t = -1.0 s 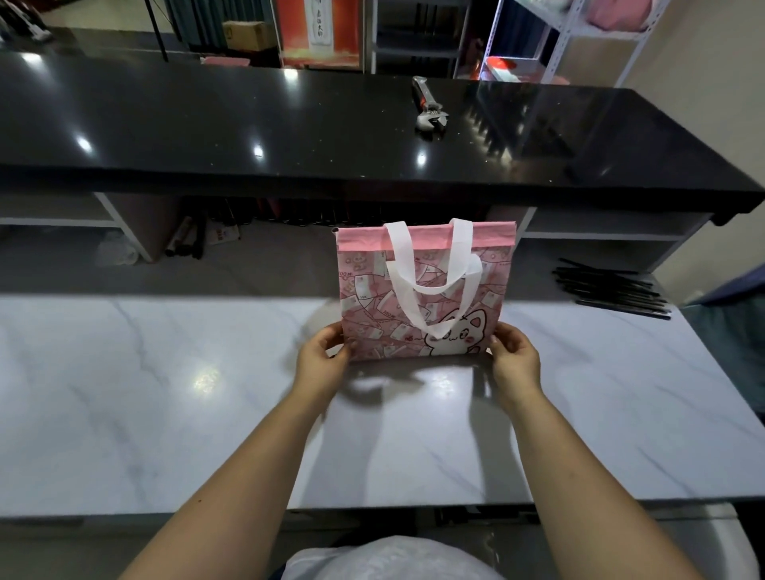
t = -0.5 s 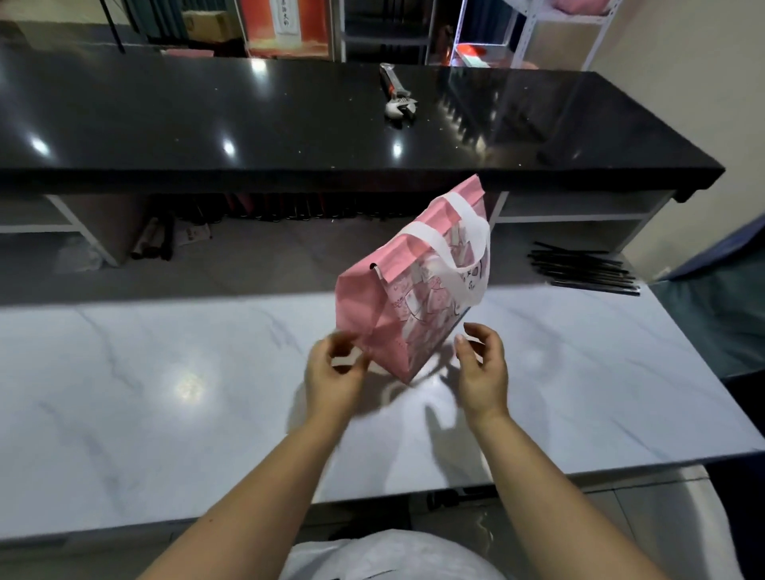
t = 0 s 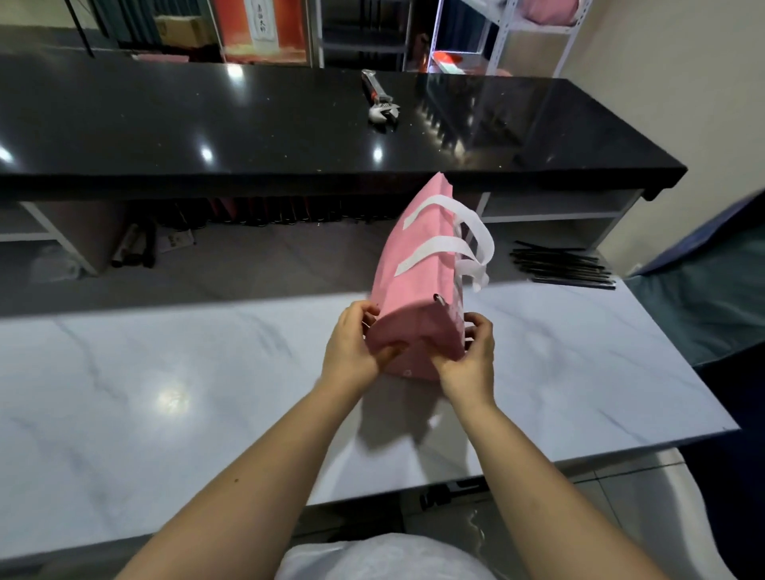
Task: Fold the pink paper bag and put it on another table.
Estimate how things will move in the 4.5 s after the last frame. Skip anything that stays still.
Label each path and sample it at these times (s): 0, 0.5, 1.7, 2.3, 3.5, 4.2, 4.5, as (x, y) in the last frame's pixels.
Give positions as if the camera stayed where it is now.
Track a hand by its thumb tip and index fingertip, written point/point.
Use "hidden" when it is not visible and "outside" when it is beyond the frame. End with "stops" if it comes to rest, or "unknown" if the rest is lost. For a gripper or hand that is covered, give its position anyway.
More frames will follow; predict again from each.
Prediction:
pink cat-print bag with white handles: (418, 287) (415, 286) (382, 279) (251, 275) hidden hidden hidden
left hand: (404, 345)/(379, 316) (379, 335)/(372, 339) (301, 311)/(282, 292) (139, 331)/(136, 320) unknown
right hand: (419, 340)/(458, 316) (447, 339)/(453, 333) (445, 308)/(459, 298) (334, 261)/(336, 254) unknown

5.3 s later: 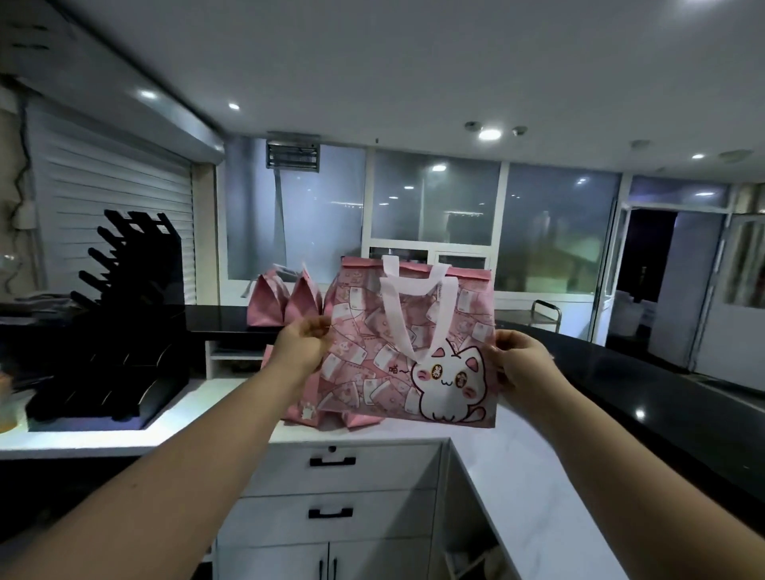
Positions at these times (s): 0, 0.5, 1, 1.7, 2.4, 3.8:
pink cat-print bag with white handles: (410, 342) (384, 286) (362, 282) (390, 283) (412, 299) (411, 305)
left hand: (333, 337)/(335, 323) (331, 289)/(334, 277) (327, 281)/(328, 275) (363, 284)/(364, 278) (409, 307)/(414, 300) (400, 322)/(394, 320)
right hand: (480, 342)/(477, 343) (427, 293)/(425, 290) (396, 285)/(395, 283) (423, 289)/(421, 286) (417, 302)/(418, 302) (420, 324)/(423, 323)

